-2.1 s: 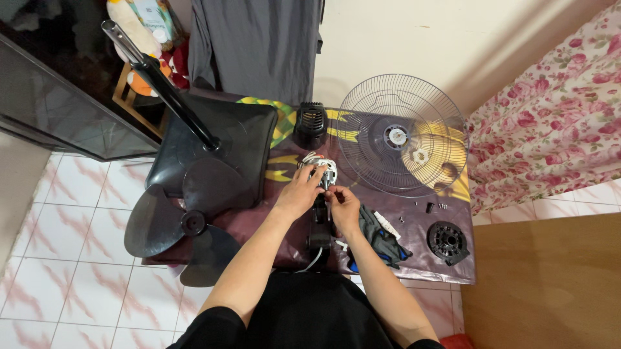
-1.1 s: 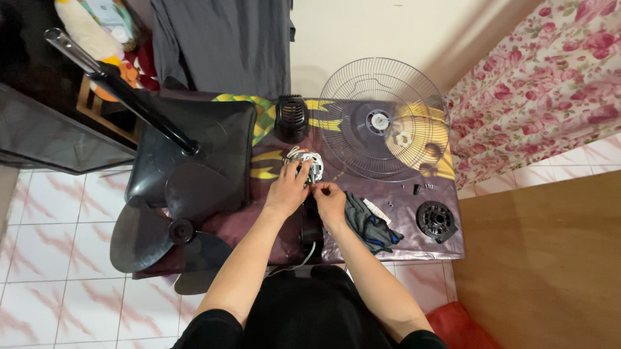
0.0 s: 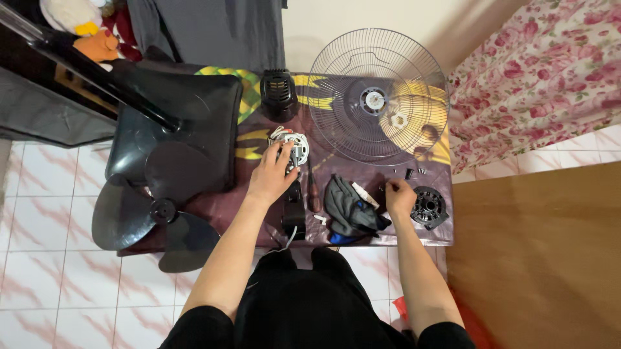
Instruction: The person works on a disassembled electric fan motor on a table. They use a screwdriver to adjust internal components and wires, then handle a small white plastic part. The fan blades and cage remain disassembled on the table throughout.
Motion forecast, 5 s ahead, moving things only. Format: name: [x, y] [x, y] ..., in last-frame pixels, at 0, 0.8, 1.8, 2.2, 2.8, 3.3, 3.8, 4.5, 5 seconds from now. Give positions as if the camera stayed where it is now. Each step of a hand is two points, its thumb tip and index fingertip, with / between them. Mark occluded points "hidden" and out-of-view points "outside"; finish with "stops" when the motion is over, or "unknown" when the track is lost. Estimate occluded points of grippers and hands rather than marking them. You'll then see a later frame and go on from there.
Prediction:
white and silver fan motor: [294, 150] [293, 149] [293, 150] [293, 150] [293, 151] [288, 152] [276, 153] stops
small white plastic part: [320, 219] [320, 219] [320, 219] [320, 219] [320, 219] [320, 219] [320, 219] [328, 205] [340, 197]
left hand: [297, 170]/[290, 141] [296, 169]/[289, 141] [296, 169]/[289, 142] [296, 169]/[289, 142] [293, 170]/[287, 141] [287, 171]/[280, 143] [272, 172]/[261, 145] [271, 171]/[263, 145] [280, 170]/[270, 144]
right hand: [388, 182]/[391, 181] [356, 213]/[356, 206] [381, 195]/[383, 190] [382, 191]/[383, 194] [383, 189]/[386, 190] [339, 211]/[346, 197] [332, 216]/[334, 208] [331, 205]/[329, 203] [343, 199]/[340, 193]

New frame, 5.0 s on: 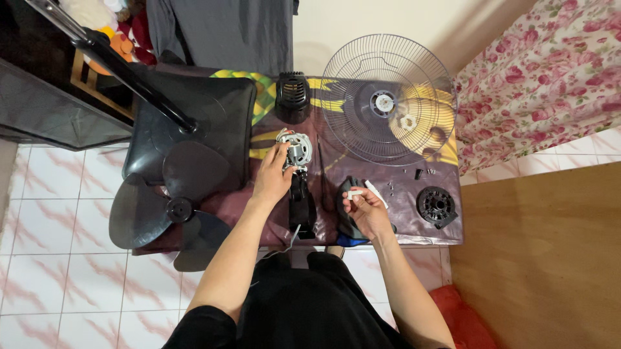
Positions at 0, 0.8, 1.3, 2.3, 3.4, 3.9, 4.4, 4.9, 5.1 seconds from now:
small white plastic part: [354, 194] [349, 184] [329, 177] [308, 168] [311, 173] [307, 177] [302, 175] stops
right hand: [357, 196]/[353, 191] [355, 189]/[356, 184] [330, 185]/[332, 177] [305, 174]/[304, 167] [323, 174]/[318, 171] [311, 182]/[311, 176] [309, 181]/[308, 176] [306, 170]/[310, 167] [307, 170]/[308, 168]

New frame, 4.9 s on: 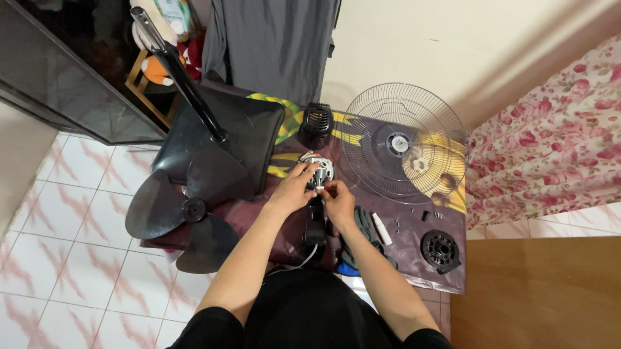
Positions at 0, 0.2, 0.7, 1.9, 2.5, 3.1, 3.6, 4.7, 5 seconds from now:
left hand: [314, 196]/[317, 163] [316, 193]/[317, 164] [315, 191]/[314, 164] [314, 191]/[314, 154] [314, 185]/[317, 154] [322, 158]/[317, 158] [321, 167]/[317, 152] [317, 172]/[318, 152] [319, 173]/[318, 152]

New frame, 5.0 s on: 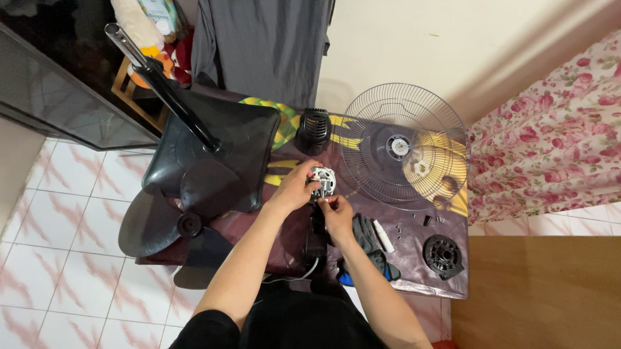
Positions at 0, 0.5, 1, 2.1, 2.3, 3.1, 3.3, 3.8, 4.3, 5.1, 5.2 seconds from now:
left hand: [319, 185]/[318, 164] [320, 171]/[318, 170] [323, 171]/[316, 169] [318, 166]/[313, 167] [317, 165]/[312, 165] [316, 167]/[310, 169] [312, 189]/[316, 164] [312, 191]/[314, 166] [313, 171]/[310, 170] [317, 182]/[316, 164] [319, 183]/[316, 164]

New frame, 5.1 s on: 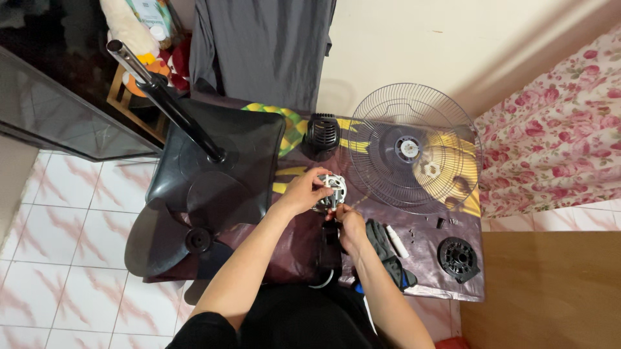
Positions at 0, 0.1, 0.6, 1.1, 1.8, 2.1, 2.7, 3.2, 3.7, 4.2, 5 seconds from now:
dark-handled screwdriver: hidden hidden hidden hidden [350, 223] [347, 223] [411, 212] [382, 198] [376, 199] [372, 201] [358, 198]
left hand: [331, 192]/[328, 173] [332, 193]/[328, 174] [330, 192]/[327, 174] [328, 192]/[326, 172] [343, 200]/[328, 166] [342, 204]/[330, 169] [336, 206]/[323, 171] stops
right hand: [336, 206]/[331, 210] [337, 206]/[331, 211] [336, 206]/[331, 210] [339, 203]/[331, 205] [369, 244]/[370, 234] [343, 235]/[358, 225] [402, 215]/[415, 200] [382, 203]/[398, 187] [374, 204]/[389, 188] [369, 207]/[385, 189] [361, 202]/[365, 197]

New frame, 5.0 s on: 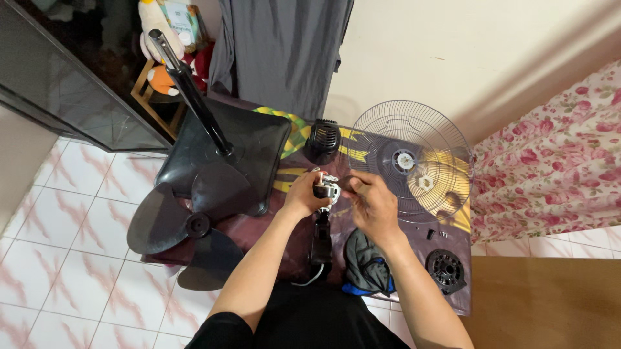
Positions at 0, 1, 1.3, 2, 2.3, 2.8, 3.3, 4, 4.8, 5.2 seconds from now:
dark-handled screwdriver: [349, 184] [356, 174] [356, 173] [356, 180] [356, 177] [357, 176] [356, 178] [357, 176] [359, 181] [362, 184]
left hand: [330, 202]/[320, 180] [332, 201]/[324, 174] [331, 200]/[323, 173] [329, 200]/[323, 169] [331, 197]/[330, 174] [334, 194]/[331, 175] [334, 194]/[331, 175] [333, 193]/[325, 162] [334, 196]/[325, 179] [334, 197]/[325, 179]
right hand: [352, 190]/[355, 183] [357, 186]/[364, 168] [361, 186]/[365, 168] [352, 189]/[362, 172] [353, 187]/[362, 173] [364, 185]/[370, 170] [357, 183]/[372, 175] [365, 186]/[373, 172] [355, 191]/[367, 178] [364, 185]/[380, 176]

